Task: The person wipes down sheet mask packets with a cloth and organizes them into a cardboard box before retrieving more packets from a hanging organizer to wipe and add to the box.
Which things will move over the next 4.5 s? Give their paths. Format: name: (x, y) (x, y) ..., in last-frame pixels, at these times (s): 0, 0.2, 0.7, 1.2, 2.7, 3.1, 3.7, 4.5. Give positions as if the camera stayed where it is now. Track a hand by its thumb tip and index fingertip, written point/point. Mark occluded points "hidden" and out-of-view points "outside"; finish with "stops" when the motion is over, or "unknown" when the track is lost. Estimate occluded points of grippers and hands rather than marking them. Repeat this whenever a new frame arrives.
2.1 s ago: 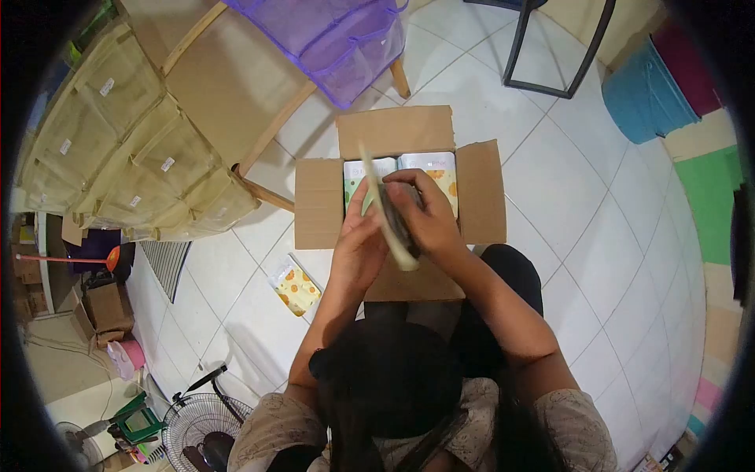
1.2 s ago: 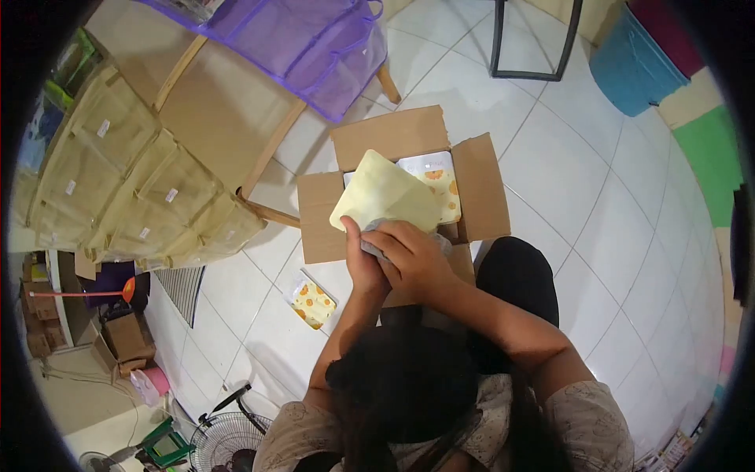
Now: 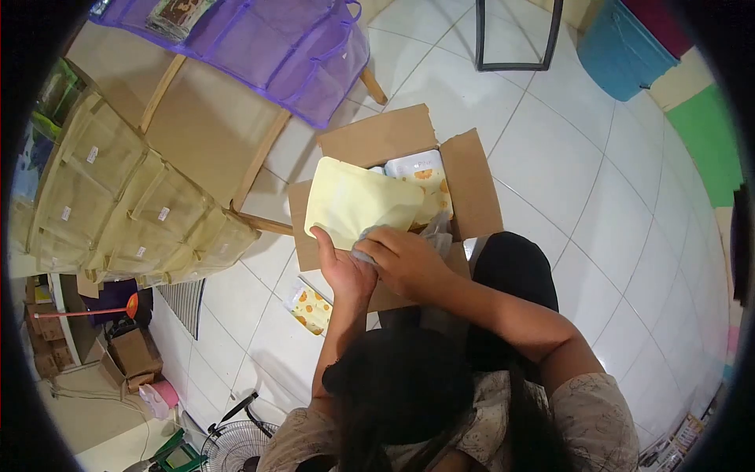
grey cloth: (370, 245) (368, 226) (423, 259) (438, 247) (456, 262) (442, 268) (342, 272) (322, 266)
yellow orange-print mask packet: (360, 203) (356, 200) (382, 228) (424, 187) stops
yellow orange-print mask packet: (310, 308) (310, 308) (310, 308) (310, 308) (310, 304) (299, 298) (305, 214) (319, 209)
left hand: (309, 229)/(335, 197) (304, 224)/(329, 191) (344, 208)/(375, 195) (443, 207)/(438, 175) (341, 299)/(310, 296) (316, 311)/(311, 312) (294, 264)/(299, 219) (273, 241)/(304, 196)
right hand: (375, 262)/(361, 248) (378, 240)/(365, 223) (403, 264)/(406, 236) (437, 212)/(432, 210) (457, 225)/(442, 234) (438, 234)/(427, 239) (332, 267)/(316, 244) (337, 273)/(308, 261)

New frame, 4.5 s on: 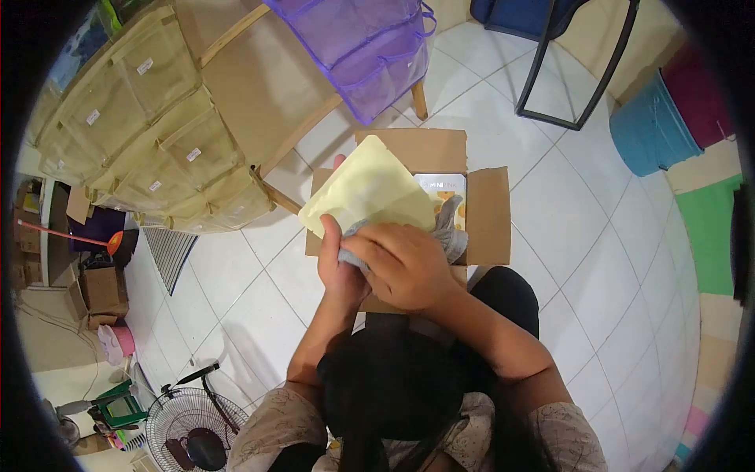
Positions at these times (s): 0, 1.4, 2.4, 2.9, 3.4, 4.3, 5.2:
grey cloth: (356, 250) (392, 225) (434, 264) (445, 291) (462, 276) (465, 275) (506, 240)
yellow orange-print mask packet: (369, 196) (359, 201) (440, 208) stops
pale blue Implora mask packet: hidden hidden hidden hidden hidden (95, 34) (396, 187)
left hand: (312, 214)/(350, 181) (300, 207)/(327, 169) (457, 222)/(457, 196) (461, 222)/(464, 189) (452, 203)/(457, 177) unknown
right hand: (367, 261)/(347, 242) (399, 239)/(390, 214) (445, 235)/(442, 231) (454, 263)/(444, 261) (488, 251)/(466, 248) (483, 255)/(464, 251) (459, 235)/(449, 174)

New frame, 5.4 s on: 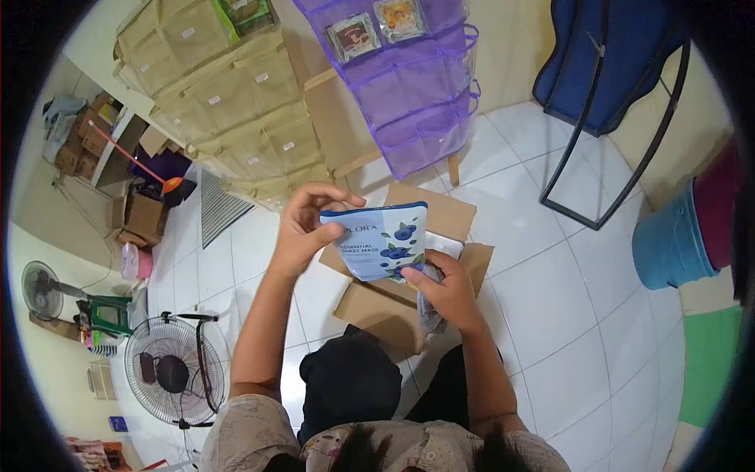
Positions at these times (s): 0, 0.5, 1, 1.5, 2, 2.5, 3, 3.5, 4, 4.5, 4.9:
grey cloth: (429, 307) (402, 330) (361, 317) (316, 339) (312, 319) (320, 285) (324, 288) (327, 296) (359, 301) (383, 291) (370, 305)
pale blue Implora mask packet: (377, 242) (354, 261) (342, 261) (304, 316) (290, 296) (324, 300) (336, 297) (333, 288) (376, 252) (394, 244) (393, 247)
blue blueberry mask packet: hidden (311, 269) (285, 292) (291, 306) stops
blue blueberry mask packet: hidden hidden (264, 273) (274, 297) stops
left hand: (351, 228)/(356, 189) (338, 282)/(328, 262) (280, 296)/(276, 289) (281, 307)/(258, 297) (258, 288)/(284, 275) (300, 294)/(318, 286) (317, 290)/(335, 283) (308, 279)/(335, 274) (361, 243)/(377, 239) (397, 258)/(405, 238) (404, 265)/(403, 237)
right hand: (404, 272)/(409, 261) (373, 297)/(373, 288) (343, 285)/(344, 281) (305, 326)/(308, 324) (303, 316)/(311, 307) (320, 286)/(319, 277) (323, 294)/(320, 283) (325, 300)/(327, 289) (371, 292)/(372, 275) (388, 280)/(392, 268) (369, 298)/(376, 289)

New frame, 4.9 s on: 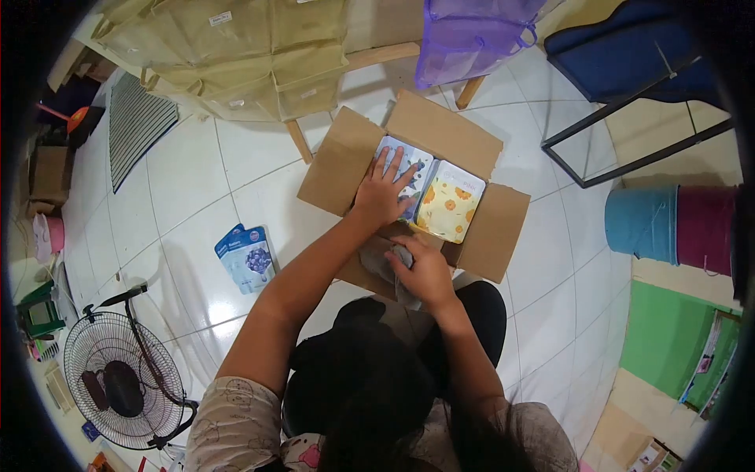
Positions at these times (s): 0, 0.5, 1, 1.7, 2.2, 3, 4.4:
grey cloth: (392, 264) (390, 295) (362, 305) (294, 291) (298, 277) (302, 262) (417, 303)
blue blueberry mask packet: (250, 260) (250, 260) (251, 264) (287, 252) (298, 267) (293, 269) (441, 207)
left hand: (413, 202)/(417, 166) (267, 230)/(250, 217) (254, 272)/(246, 258) (270, 268)/(292, 248) (273, 253)/(298, 236) (271, 253)/(292, 240) (445, 210)/(440, 192)
right hand: (391, 256)/(397, 242) (408, 301)/(399, 277) (366, 303)/(358, 282) (305, 284)/(293, 268) (286, 255)/(290, 242) (310, 269)/(298, 253) (418, 300)/(421, 285)

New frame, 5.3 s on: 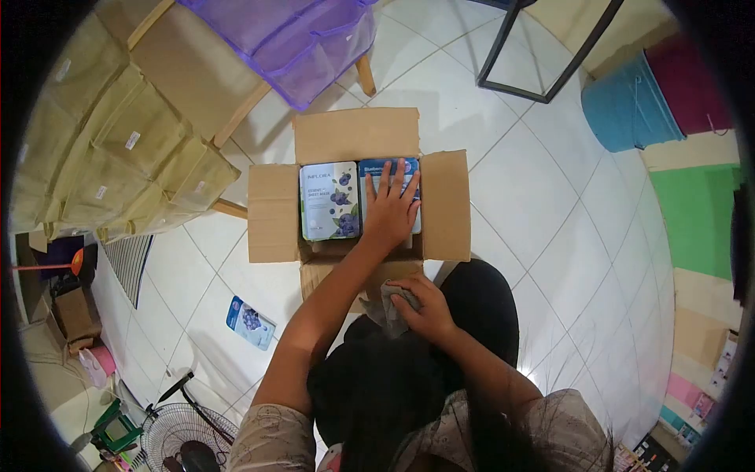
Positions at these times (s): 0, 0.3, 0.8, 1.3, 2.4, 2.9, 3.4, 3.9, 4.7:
grey cloth: (396, 306) (395, 305) (358, 319) (338, 339) (291, 326) (319, 296) (368, 318) (369, 315) (372, 306)
blue blueberry mask packet: (250, 322) (250, 322) (249, 320) (250, 321) (287, 303) (327, 307) (309, 235) (329, 202) (327, 203)
left hand: (418, 202)/(416, 172) (400, 211)/(393, 173) (258, 327)/(234, 339) (255, 328)/(239, 337) (263, 310)/(293, 294) (301, 296)/(333, 287) (304, 231)/(295, 216) (339, 195)/(330, 166) (392, 213)/(386, 175)
right hand: (395, 299)/(393, 282) (394, 298)/(393, 282) (357, 313)/(355, 298) (332, 334)/(329, 320) (297, 312)/(282, 303) (319, 293)/(315, 279) (359, 305)/(360, 289) (362, 310)/(361, 296) (364, 301)/(363, 288)

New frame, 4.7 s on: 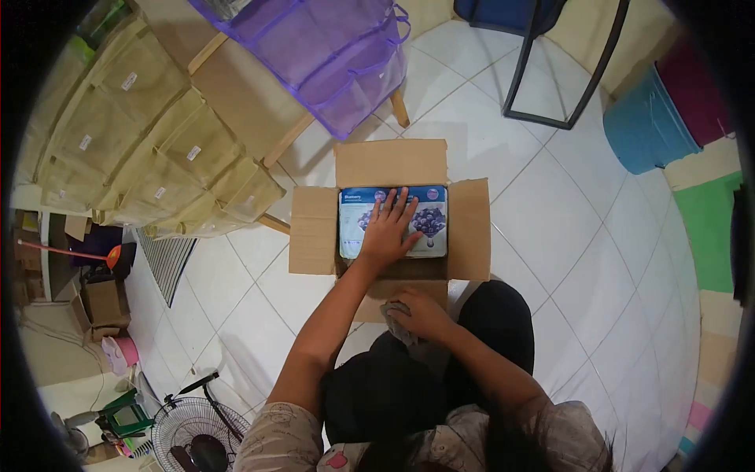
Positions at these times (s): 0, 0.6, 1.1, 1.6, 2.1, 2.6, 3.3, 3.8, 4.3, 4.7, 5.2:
grey cloth: (398, 319) (412, 324) (409, 319) (407, 322) (170, 35) (198, 48) (327, 300) (323, 310) (294, 320) (307, 306) (335, 301)
green kiwifruit mask packet: hidden hidden hidden hidden hidden hidden (291, 275) (293, 275) (292, 281) (320, 275) (337, 277)
green avocado mask packet: hidden hidden hidden hidden hidden (125, 191) (265, 306) (297, 311) stops
right hand: (390, 314)/(391, 302) (397, 306)/(402, 291) (397, 304)/(402, 289) (395, 305)/(398, 292) (117, 21)/outside (154, 11)/(177, 6) (295, 277)/(307, 283) (297, 288)/(309, 283) (300, 322)/(286, 310) (311, 307)/(301, 290) (343, 305)/(331, 288)

